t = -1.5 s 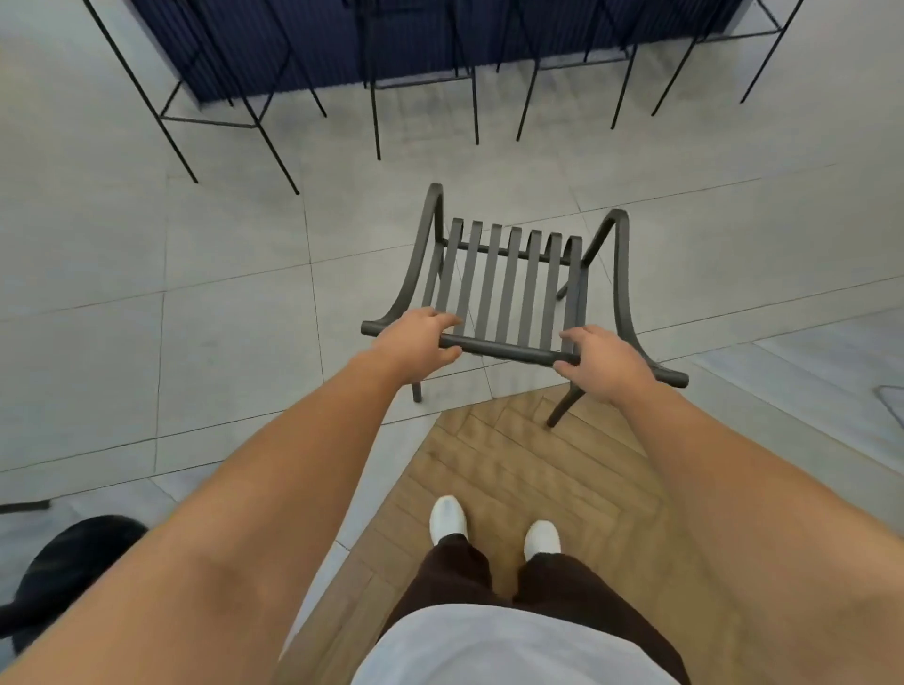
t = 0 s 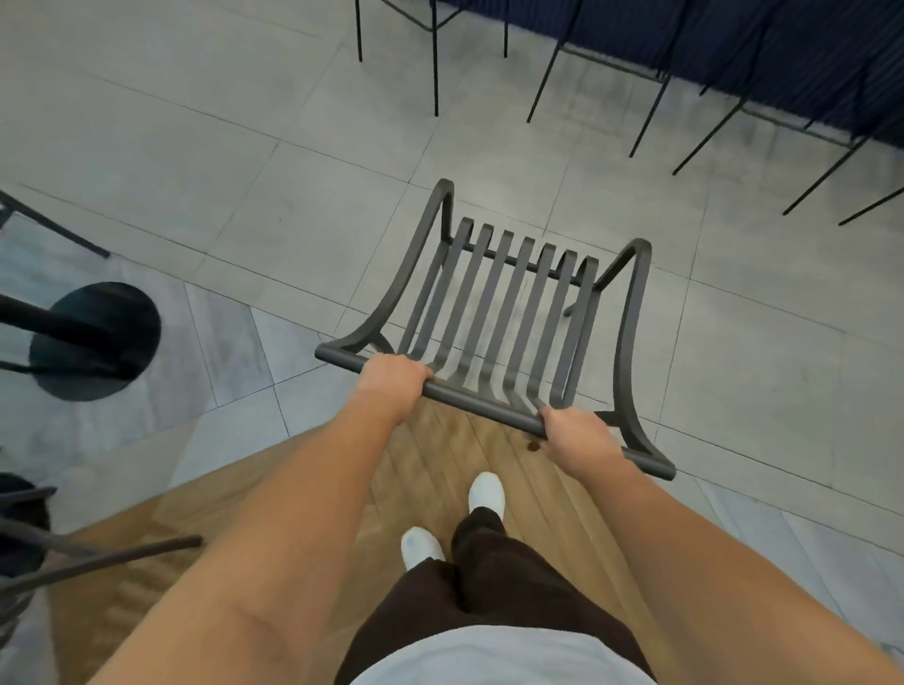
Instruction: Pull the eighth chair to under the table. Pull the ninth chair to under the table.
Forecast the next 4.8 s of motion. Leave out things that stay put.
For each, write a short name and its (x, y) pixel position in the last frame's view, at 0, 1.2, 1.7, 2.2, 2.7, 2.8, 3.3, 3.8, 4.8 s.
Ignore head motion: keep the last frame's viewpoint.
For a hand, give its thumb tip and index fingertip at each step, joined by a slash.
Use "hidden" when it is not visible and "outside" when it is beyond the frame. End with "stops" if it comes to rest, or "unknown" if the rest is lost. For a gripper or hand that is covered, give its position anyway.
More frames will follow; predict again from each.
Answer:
dark gray slatted armchair: (497, 325) (342, 380) (266, 412) (162, 398) (92, 372) (78, 366) (13, 339) outside (20, 269)
left hand: (404, 383)/(423, 384) (371, 500)/(372, 478) (308, 540)/(309, 525) (178, 513)/(184, 501) (82, 473)/(98, 464) (67, 462)/(81, 455) outside/(7, 424) (15, 396)/(5, 415) outside
right hand: (541, 436)/(541, 427) (460, 376)/(459, 373) (368, 371)/(368, 372) (254, 357)/(261, 351) (174, 326)/(180, 318) (159, 318)/(166, 310) (96, 292)/(99, 287) (51, 313)/(71, 291) outside/(11, 15)

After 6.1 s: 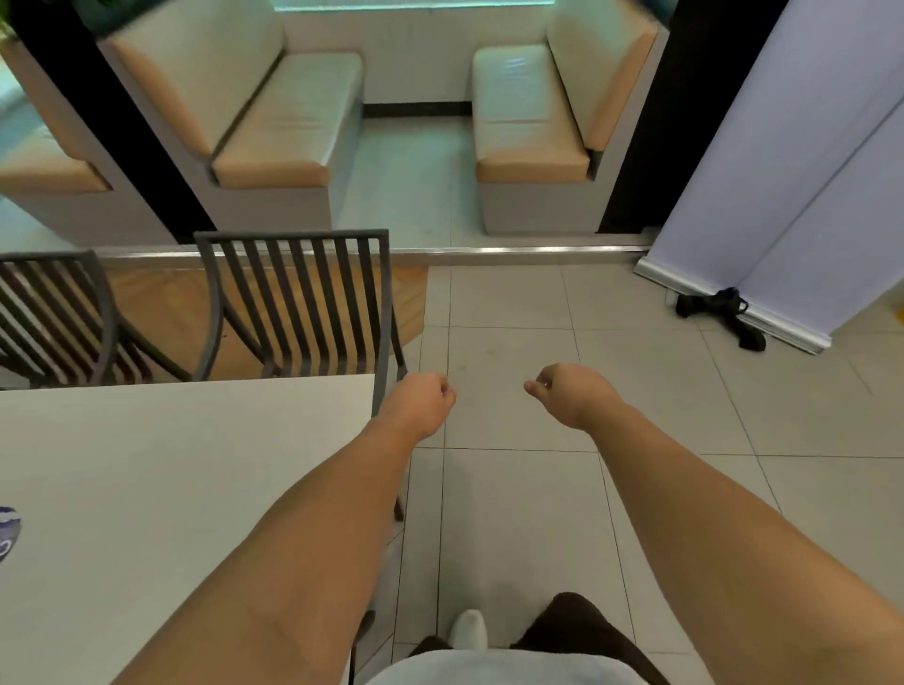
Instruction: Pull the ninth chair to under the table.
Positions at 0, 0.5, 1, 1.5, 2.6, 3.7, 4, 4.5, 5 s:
dark gray slatted armchair: (299, 311) (299, 311) (299, 311) (299, 311) (299, 311) (300, 322) (300, 328) (289, 328) (281, 347)
left hand: (450, 381)/(447, 389) (451, 249)/(447, 262) (394, 188)/(394, 202) (336, 158)/(338, 171) (274, 206)/(279, 219) (308, 213)/(337, 249) (322, 230)/(335, 251) (321, 237)/(328, 252) (308, 253)/(317, 265)
right hand: (527, 374)/(541, 380) (504, 234)/(513, 241) (432, 173)/(440, 180) (364, 136)/(374, 145) (250, 178)/(244, 189) (280, 225)/(269, 243) (264, 235)/(262, 244) (257, 230)/(252, 239) (242, 247)/(237, 253)

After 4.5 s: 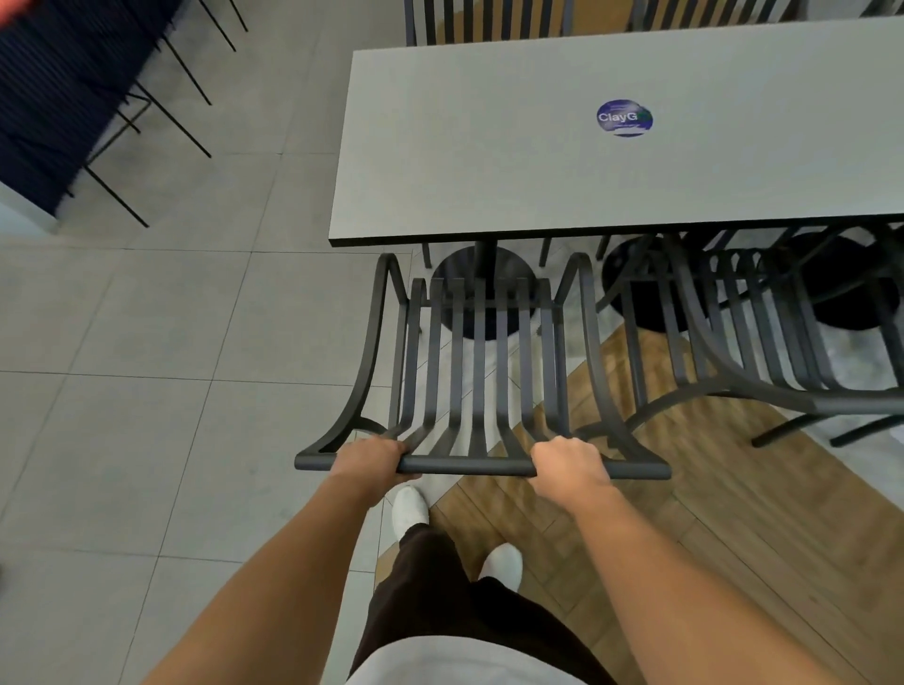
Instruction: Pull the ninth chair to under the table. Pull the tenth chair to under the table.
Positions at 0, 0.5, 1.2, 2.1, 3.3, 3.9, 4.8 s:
dark gray slatted armchair: (480, 374) (485, 350) (487, 333) (487, 338) (476, 329) stops
dark gray slatted armchair: (756, 322) (756, 322) (756, 322) (756, 322) (834, 330) (813, 343) (831, 337)
left hand: (417, 469)/(408, 449) (432, 426)/(420, 412) (429, 379)/(425, 371) (472, 376)/(446, 367) (901, 362)/(863, 368) outside/(880, 356) (900, 407)/(885, 406)
right hand: (530, 469)/(540, 459) (543, 424)/(552, 419) (549, 380)/(550, 378) (529, 362)/(557, 350) outside outside outside

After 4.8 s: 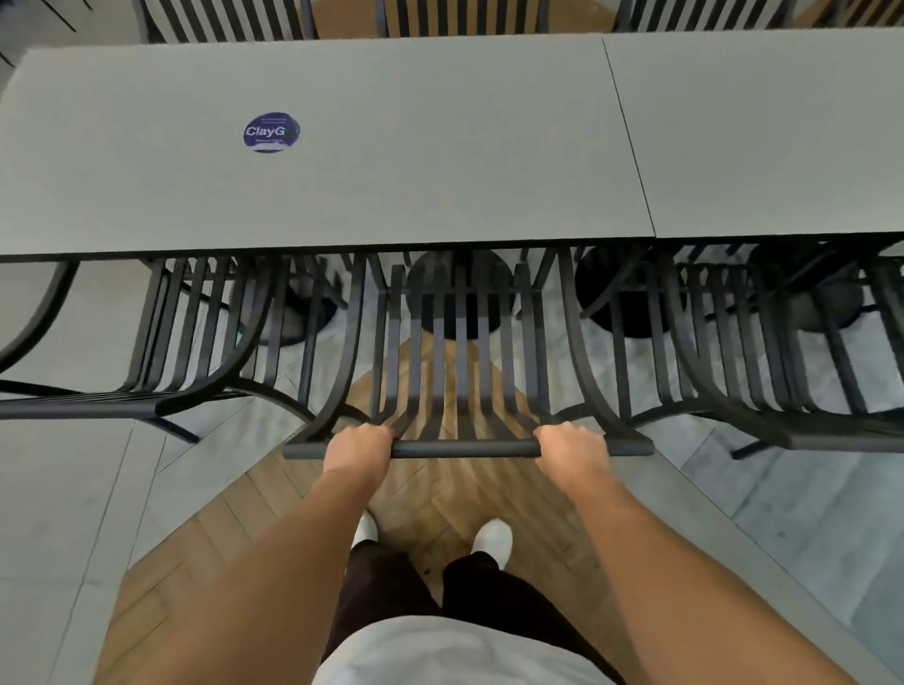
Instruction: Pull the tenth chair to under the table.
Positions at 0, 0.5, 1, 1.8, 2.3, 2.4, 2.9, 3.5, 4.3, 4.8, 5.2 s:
dark gray slatted armchair: (463, 360) (467, 342) (467, 339) (481, 323) stops
dark gray slatted armchair: (742, 346) (742, 346) (742, 346) (742, 346) (742, 346) (742, 346) (777, 356) (763, 358) (756, 356) (747, 344) (739, 330)
left hand: (375, 445)/(385, 442) (392, 407)/(401, 406) (395, 394)/(403, 391) (514, 335)/(489, 336) (716, 346)/(687, 350) (765, 358)/(734, 363) (876, 393)/(838, 392) (870, 371)/(832, 374) (888, 461)/(860, 443) (862, 424)/(841, 407) (843, 395)/(825, 379)
right hand: (548, 447)/(543, 444) (562, 411)/(552, 410) (560, 393)/(552, 393) (574, 346)/(590, 358) (817, 400)/(814, 406) (878, 416)/(870, 417) outside outside outside outside outside

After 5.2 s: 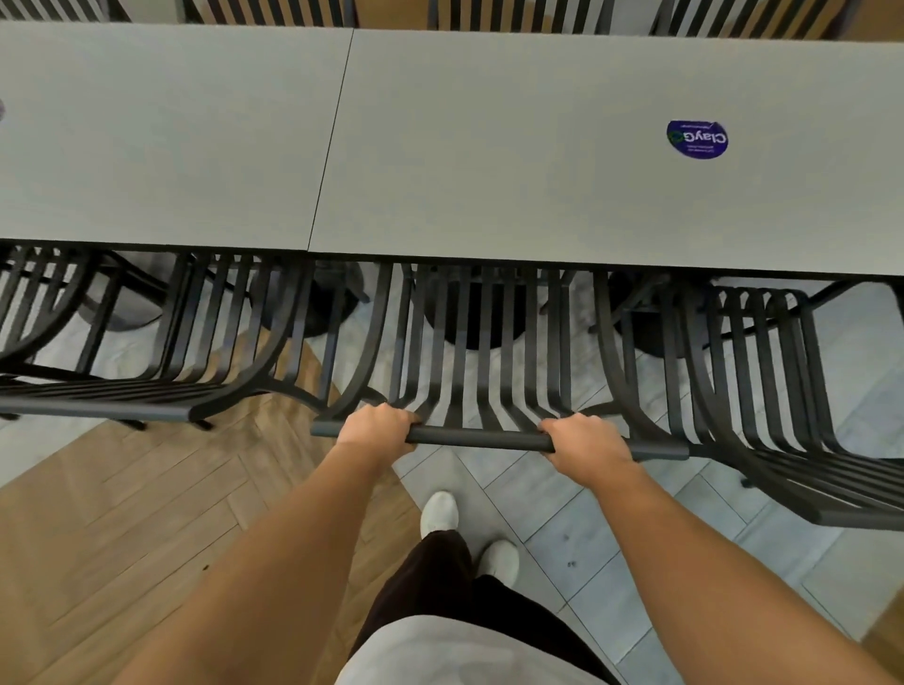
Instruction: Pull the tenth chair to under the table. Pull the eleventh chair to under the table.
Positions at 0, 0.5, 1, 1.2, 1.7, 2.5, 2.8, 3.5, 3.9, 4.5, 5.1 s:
dark gray slatted armchair: (770, 381) (770, 381) (770, 381) (770, 381) (770, 381) (778, 400) (778, 395) (796, 402) (815, 393) (821, 372) (864, 378)
left hand: (411, 435)/(418, 416) (453, 425)/(426, 402) (526, 371)/(510, 372) (598, 384)/(579, 381) (840, 482)/(801, 473) outside/(868, 459) outside/(899, 488) (900, 538)/(872, 523) (901, 507)/(892, 503) (875, 454)/(871, 453) outside/(875, 414)
right hand: (545, 443)/(545, 436) (520, 454)/(545, 424) (674, 425)/(685, 418) (760, 454)/(769, 445) outside outside outside outside outside outside outside

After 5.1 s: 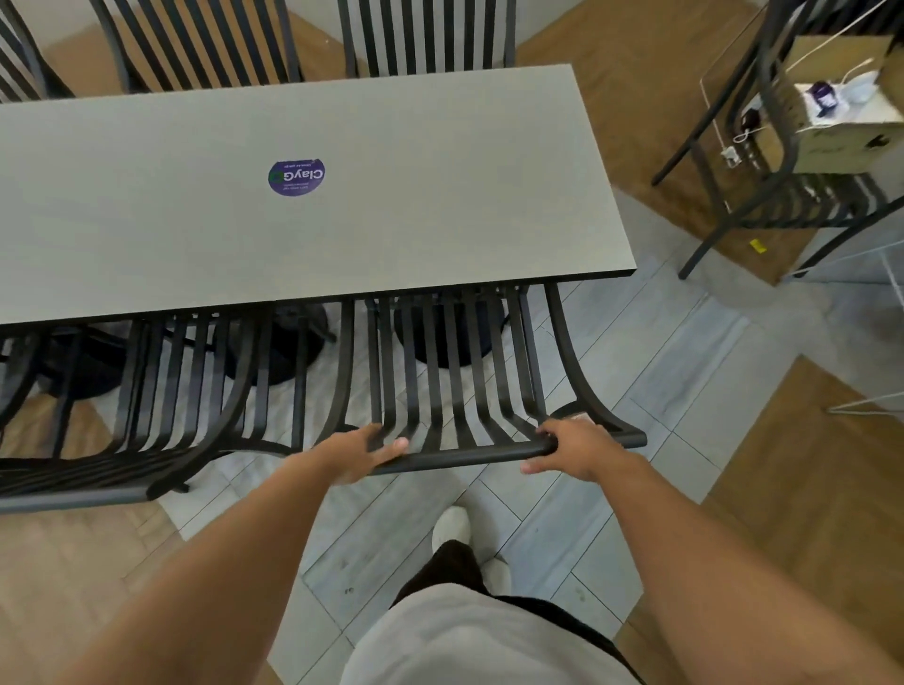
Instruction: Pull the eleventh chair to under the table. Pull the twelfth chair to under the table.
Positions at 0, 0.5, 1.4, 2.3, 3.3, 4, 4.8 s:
dark gray slatted armchair: (455, 379) (504, 375) stops
left hand: (412, 436)/(382, 420) (563, 334)/(549, 336) (725, 222)/(709, 244) outside/(627, 18) outside outside outside
right hand: (518, 458)/(540, 431) (639, 352)/(644, 353) (789, 229)/(784, 234) outside/(685, 9) outside outside outside

